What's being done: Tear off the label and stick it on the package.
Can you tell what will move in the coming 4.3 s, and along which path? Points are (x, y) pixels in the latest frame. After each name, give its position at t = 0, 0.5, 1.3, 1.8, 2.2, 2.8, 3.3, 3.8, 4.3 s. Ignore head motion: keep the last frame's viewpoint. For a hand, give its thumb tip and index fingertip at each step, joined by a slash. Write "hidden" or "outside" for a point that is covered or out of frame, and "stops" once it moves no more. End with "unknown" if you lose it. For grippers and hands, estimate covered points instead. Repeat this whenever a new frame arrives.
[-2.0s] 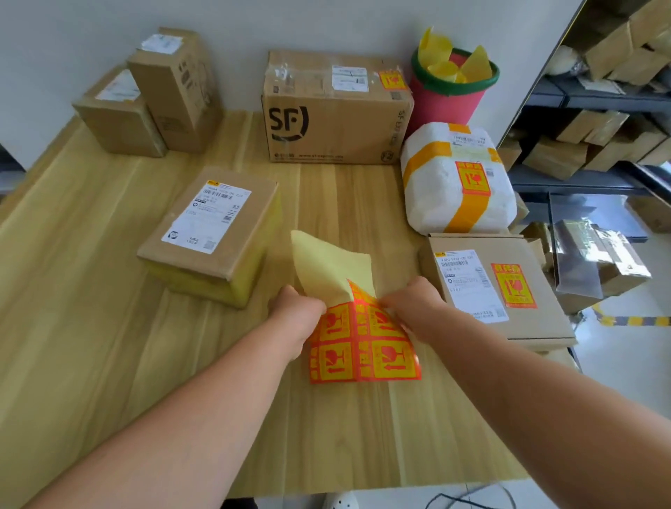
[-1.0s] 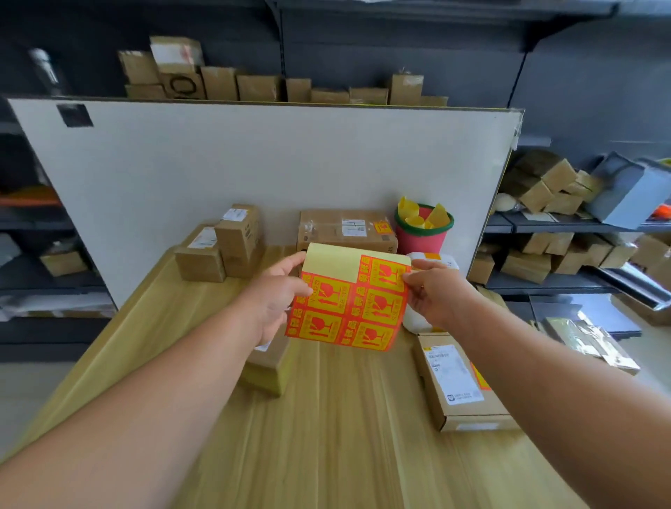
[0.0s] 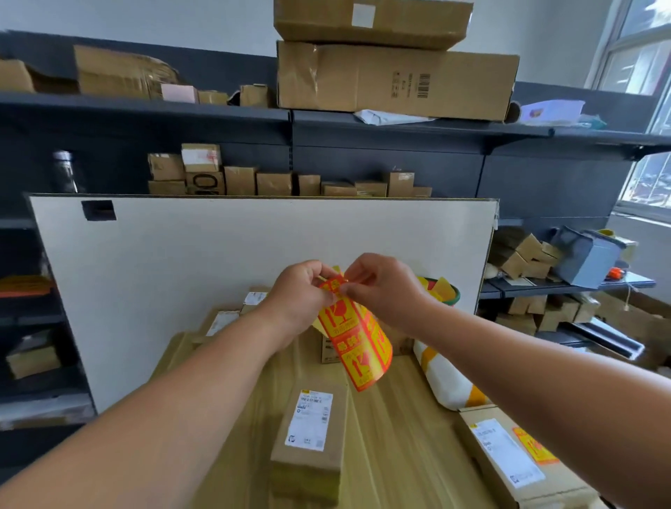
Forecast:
sheet of red and yellow fragile stickers: (354, 334) (312, 321) (291, 315) (286, 353) (235, 416) (214, 483) (203, 474) stops
red and yellow fragile sticker: hidden hidden (301, 277) (304, 306) (296, 362) (293, 412) (287, 412) (296, 412) (309, 421)
red and yellow fragile sticker: (338, 313) (312, 296) (285, 306) (232, 348) (205, 414) outside outside stops
left hand: (336, 296)/(342, 286) (313, 261)/(321, 262) (277, 277)/(284, 269) (212, 332)/(223, 326) (179, 397)/(193, 391) (167, 498)/(165, 494) (301, 430)/(283, 422) (288, 407)/(289, 411) (298, 422)/(299, 423)
right hand: (338, 286)/(345, 281) (312, 260)/(313, 264) (309, 265)/(301, 277) (328, 295)/(316, 295) (316, 348)/(303, 350) (311, 398)/(300, 398) (304, 406)/(295, 403) (319, 403)/(317, 405) (325, 427)/(323, 425)

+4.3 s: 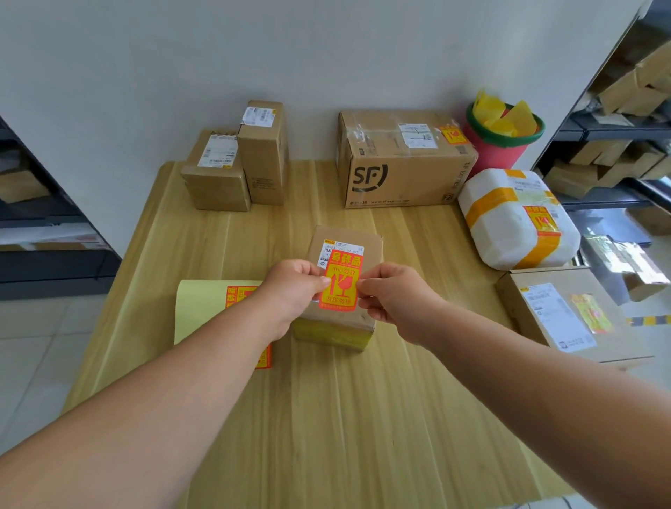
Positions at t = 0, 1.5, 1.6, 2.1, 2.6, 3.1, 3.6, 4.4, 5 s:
red and yellow fragile sticker: (341, 280) (365, 300) (365, 301) (368, 299) (329, 291) (311, 294) stops
left hand: (325, 280)/(328, 283) (344, 303)/(342, 283) (346, 305)/(343, 282) (341, 302)/(342, 277) (312, 289)/(317, 285) (305, 288)/(305, 287) (295, 289)/(301, 287) (308, 304)/(309, 282) (312, 308)/(309, 271)
right hand: (360, 287)/(358, 286) (383, 306)/(382, 305) (383, 306)/(383, 304) (384, 300)/(382, 294) (349, 292)/(352, 285) (330, 294)/(331, 290) (329, 295)/(327, 292) (316, 309)/(328, 297) (313, 317)/(327, 281)

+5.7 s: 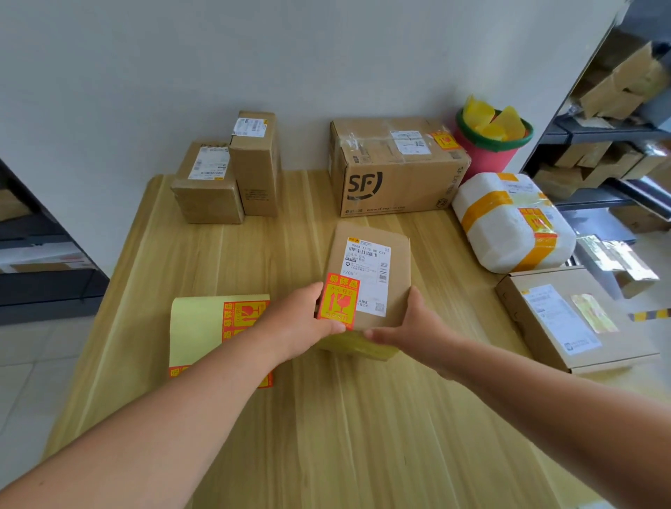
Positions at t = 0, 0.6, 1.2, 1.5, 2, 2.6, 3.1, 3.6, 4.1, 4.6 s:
small cardboard box with yellow tape: (365, 285) (443, 207) (443, 214) (438, 229) (426, 236) (425, 233) (440, 220) stops
tall narrow cardboard box: (255, 162) (255, 162) (255, 162) (255, 162) (255, 162) (255, 162) (255, 162) (255, 162) (260, 158) (298, 180)
red and yellow fragile sticker: (339, 300) (415, 231) (434, 225) (436, 235) (431, 239) (437, 229) stops
left hand: (346, 327)/(341, 300) (436, 277)/(416, 229) (460, 250)/(436, 226) (464, 251)/(442, 234) (455, 250)/(440, 235) (450, 237)/(409, 208) (324, 147)/(285, 112) (236, 122)/(215, 114) (242, 139)/(244, 136) (302, 186)/(290, 174)
right hand: (364, 337)/(391, 299) (450, 281)/(514, 211) (469, 256)/(503, 204) (469, 255)/(488, 213) (462, 254)/(474, 216) (454, 223)/(470, 186) (346, 152)/(352, 117) (255, 147)/(272, 131) (258, 143)/(265, 143) (328, 185)/(314, 164)

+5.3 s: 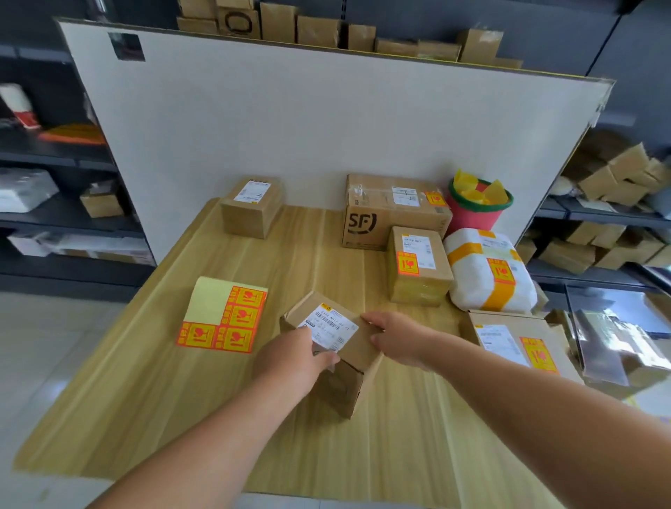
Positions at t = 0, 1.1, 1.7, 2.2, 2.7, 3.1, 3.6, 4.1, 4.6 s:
sheet of red and yellow fragile stickers: (223, 315) (223, 315) (225, 316) (242, 260) (299, 225) (345, 168) (378, 141) (417, 147) (359, 156)
tall narrow cardboard box: (333, 348) (324, 331) stops
red and yellow fragile sticker: (198, 335) (198, 335) (197, 334) (211, 271) (249, 210) (307, 102) (440, 16) hidden hidden
left hand: (337, 350)/(309, 356) (255, 296)/(237, 268) (203, 288)/(182, 286) (231, 241)/(236, 240) (246, 215)/(244, 202) (300, 174)/(302, 152) (381, 92)/(405, 59) outside (366, 35)/(379, 29)
right hand: (380, 337)/(360, 322) (276, 305)/(293, 267) (235, 273)/(250, 247) (239, 252)/(250, 212) (319, 196)/(317, 188) (380, 149)/(394, 140) (390, 58)/(401, 45) outside (374, 24)/(366, 42)

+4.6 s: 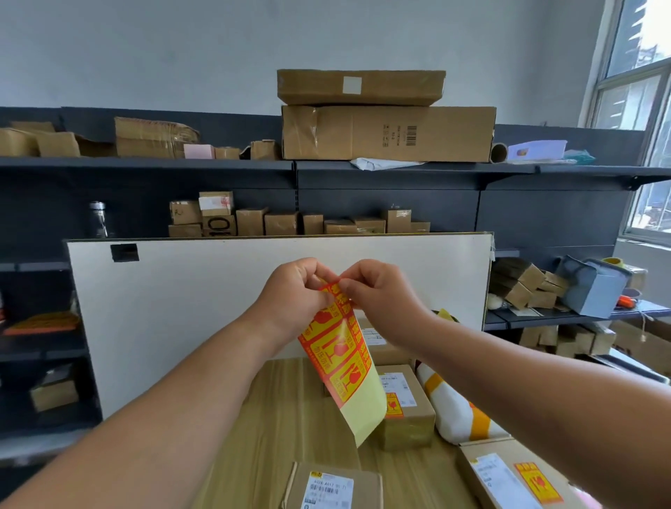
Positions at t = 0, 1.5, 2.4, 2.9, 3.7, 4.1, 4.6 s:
sheet of red and yellow fragile stickers: (344, 362) outside (235, 501) stops
tall narrow cardboard box: (333, 489) (333, 489) (333, 489) (333, 489) outside stops
red and yellow fragile sticker: hidden (302, 406) (353, 442) (372, 462) (367, 492) (366, 497) (368, 501)
left hand: (334, 286)/(341, 282) (225, 474)/(211, 474) (347, 442)/(340, 451) (365, 470)/(341, 427) outside/(340, 453) outside/(341, 455) outside/(338, 453)
right hand: (337, 278)/(335, 290) (325, 395)/(320, 403) (372, 436)/(375, 445) (386, 468)/(383, 474) (382, 495)/(379, 505) (377, 499)/(378, 505) (380, 489)/(393, 487)

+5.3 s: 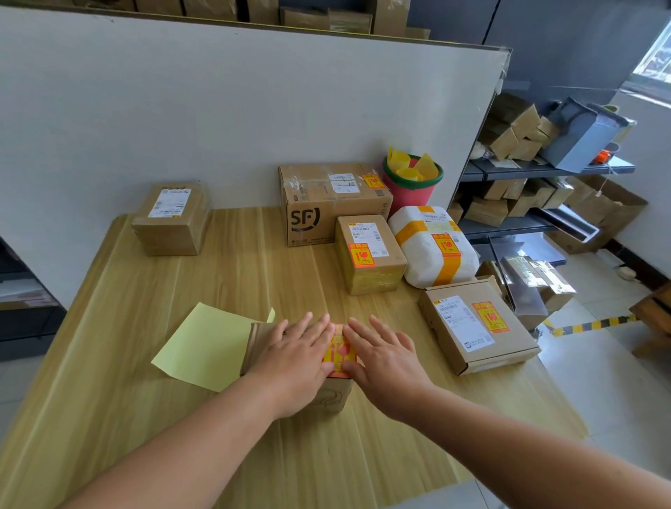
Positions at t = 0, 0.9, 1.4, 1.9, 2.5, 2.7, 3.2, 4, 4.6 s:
tall narrow cardboard box: (301, 364) (301, 364) (301, 364) (303, 359) (243, 209) (237, 182) (243, 175) (246, 181) (239, 178)
red and yellow fragile sticker: (341, 351) (338, 347) (337, 346) (333, 340) (269, 195) (261, 170) (262, 160) (260, 160) (255, 162)
left hand: (335, 355)/(336, 315) (341, 363)/(331, 321) (326, 375)/(314, 355) (320, 372)/(243, 321) (229, 216)/(201, 186) (226, 191)/(203, 165) (233, 179)/(219, 162) (229, 181)/(217, 157) (178, 205)/(142, 192)
right hand: (341, 357)/(342, 321) (345, 369)/(339, 327) (356, 403)/(347, 370) (333, 370)/(335, 333) (264, 219)/(269, 198) (258, 193)/(261, 173) (260, 179)/(261, 166) (254, 189)/(264, 166) (193, 208)/(192, 198)

